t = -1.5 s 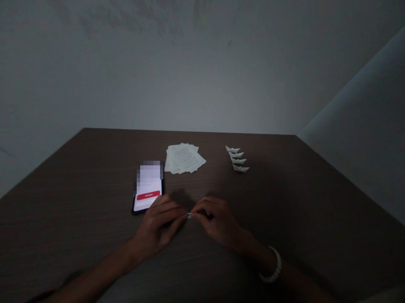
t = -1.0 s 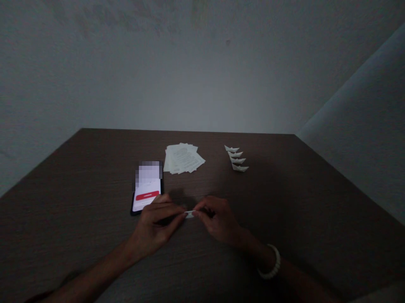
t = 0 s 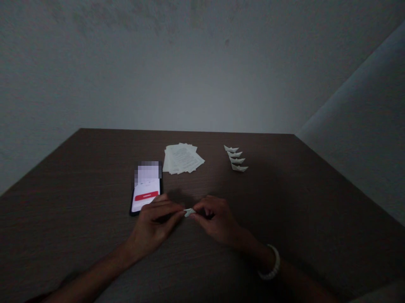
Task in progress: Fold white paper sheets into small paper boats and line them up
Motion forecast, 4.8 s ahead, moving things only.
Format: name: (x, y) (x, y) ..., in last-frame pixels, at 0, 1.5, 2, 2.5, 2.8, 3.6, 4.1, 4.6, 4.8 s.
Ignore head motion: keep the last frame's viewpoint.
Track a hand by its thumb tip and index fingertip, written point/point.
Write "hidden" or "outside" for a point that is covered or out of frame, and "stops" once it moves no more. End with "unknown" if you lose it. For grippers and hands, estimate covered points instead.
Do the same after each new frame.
left hand: (185, 212)/(188, 216) (186, 218)/(192, 218) (185, 221)/(192, 220) (183, 218)/(190, 217) (183, 221)/(190, 219) (184, 220)/(190, 219) (184, 221)/(193, 219) (187, 218)/(188, 207) (182, 214)/(188, 203)
right hand: (192, 215)/(193, 213) (196, 216)/(192, 220) (196, 217)/(191, 221) (196, 216)/(194, 218) (194, 219)/(193, 219) (203, 213)/(197, 214) (198, 209)/(196, 211) (198, 208)/(199, 215) (199, 207)/(199, 210)

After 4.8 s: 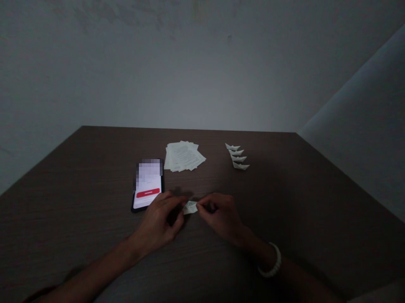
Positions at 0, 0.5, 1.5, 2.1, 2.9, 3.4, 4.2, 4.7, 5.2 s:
left hand: (182, 212)/(189, 201) (186, 210)/(191, 208) (188, 215)/(190, 213) (187, 217)/(190, 213) (186, 215)/(191, 217) (185, 215)/(189, 221) (186, 212)/(187, 219) (186, 213)/(190, 212) (185, 217)/(189, 215)
right hand: (200, 205)/(199, 208) (200, 207)/(195, 205) (198, 211)/(195, 209) (196, 213)/(196, 211) (192, 215)/(192, 214) (191, 214)/(191, 214) (193, 211)/(195, 213) (193, 208)/(194, 209) (203, 216)/(197, 211)

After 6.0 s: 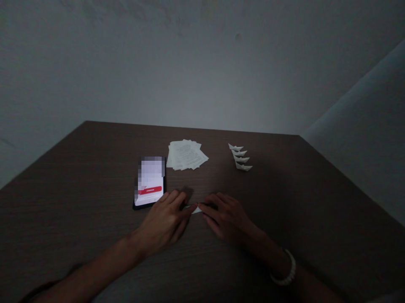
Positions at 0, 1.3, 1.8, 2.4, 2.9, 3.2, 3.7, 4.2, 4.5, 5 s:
left hand: (188, 216)/(200, 206) (185, 216)/(189, 210) (183, 218)/(186, 216) (184, 219)/(187, 214) (184, 217)/(185, 218) (186, 213)/(185, 214) (186, 205)/(191, 202) (188, 207)/(193, 202) (188, 207)/(193, 202) (185, 204)/(189, 206)
right hand: (206, 215)/(199, 207) (197, 207)/(195, 208) (199, 210)/(189, 205) (214, 221)/(202, 207) (214, 225)/(208, 211) (205, 213)/(202, 209) (203, 201)/(195, 198) (200, 202)/(197, 202) (201, 202)/(200, 205) (198, 205)/(196, 206)

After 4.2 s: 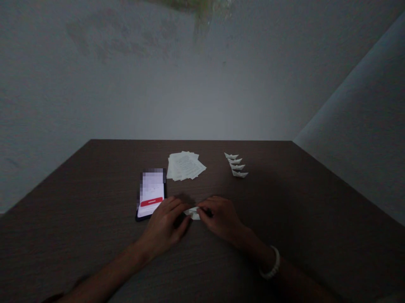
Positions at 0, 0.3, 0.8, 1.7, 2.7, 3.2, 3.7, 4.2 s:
left hand: (188, 216)/(193, 211) (188, 216)/(193, 211) (185, 213)/(189, 215) (182, 212)/(186, 210) (183, 212)/(186, 205) (187, 217)/(190, 214) (189, 210)/(188, 215) (187, 213)/(183, 227)

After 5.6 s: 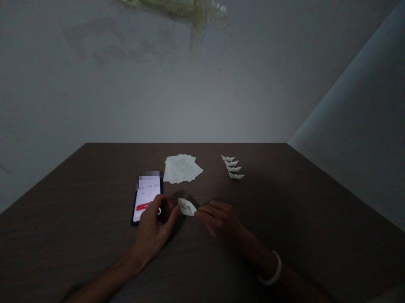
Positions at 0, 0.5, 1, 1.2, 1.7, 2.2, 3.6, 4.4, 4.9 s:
folded white paper boat: (187, 207) (191, 212) (235, 185) (236, 181) stops
white printed paper sheet: hidden hidden hidden hidden hidden hidden (179, 168) (181, 170) (193, 207)
left hand: (178, 207)/(175, 204) (180, 209)/(180, 206) (186, 218)/(189, 218) (186, 222)/(191, 220) (187, 223)/(192, 222) (187, 224)/(192, 223) (182, 231)/(191, 228) (181, 228)/(189, 227) (183, 220)/(188, 210)
right hand: (203, 217)/(195, 219) (211, 215)/(201, 216) (249, 185)/(243, 186) (248, 182)/(242, 183) (249, 180)/(243, 180) (250, 178)/(244, 179) (182, 183)/(182, 178) (193, 180)/(195, 184) (199, 234)/(200, 235)

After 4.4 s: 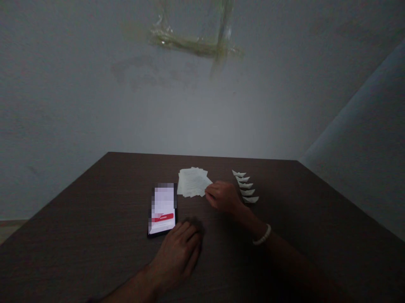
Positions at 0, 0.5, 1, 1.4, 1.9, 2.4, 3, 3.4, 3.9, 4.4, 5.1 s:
white printed paper sheet: (197, 183) (208, 221) (210, 227) (211, 229) (211, 232) (212, 231) (213, 233) (214, 234) (214, 234) (216, 238) (216, 244)
left hand: (198, 244)/(205, 242) (200, 235)/(204, 225) (206, 253)/(204, 225) (204, 254)/(205, 227) (204, 246)/(205, 229) (202, 243)/(205, 212) (201, 241)/(206, 216) (206, 251)/(211, 218) (204, 245)/(209, 217) (203, 247)/(212, 237) (208, 258)/(216, 235)
right hand: (208, 193)/(209, 198) (215, 251)/(215, 253) (225, 229)/(221, 226) (215, 214)/(211, 199) (215, 215)/(213, 207) (217, 217)/(215, 209) (220, 216)/(218, 213) (220, 214)/(219, 215) (222, 216)/(221, 217) (225, 227)/(223, 229) (222, 239)/(217, 229)

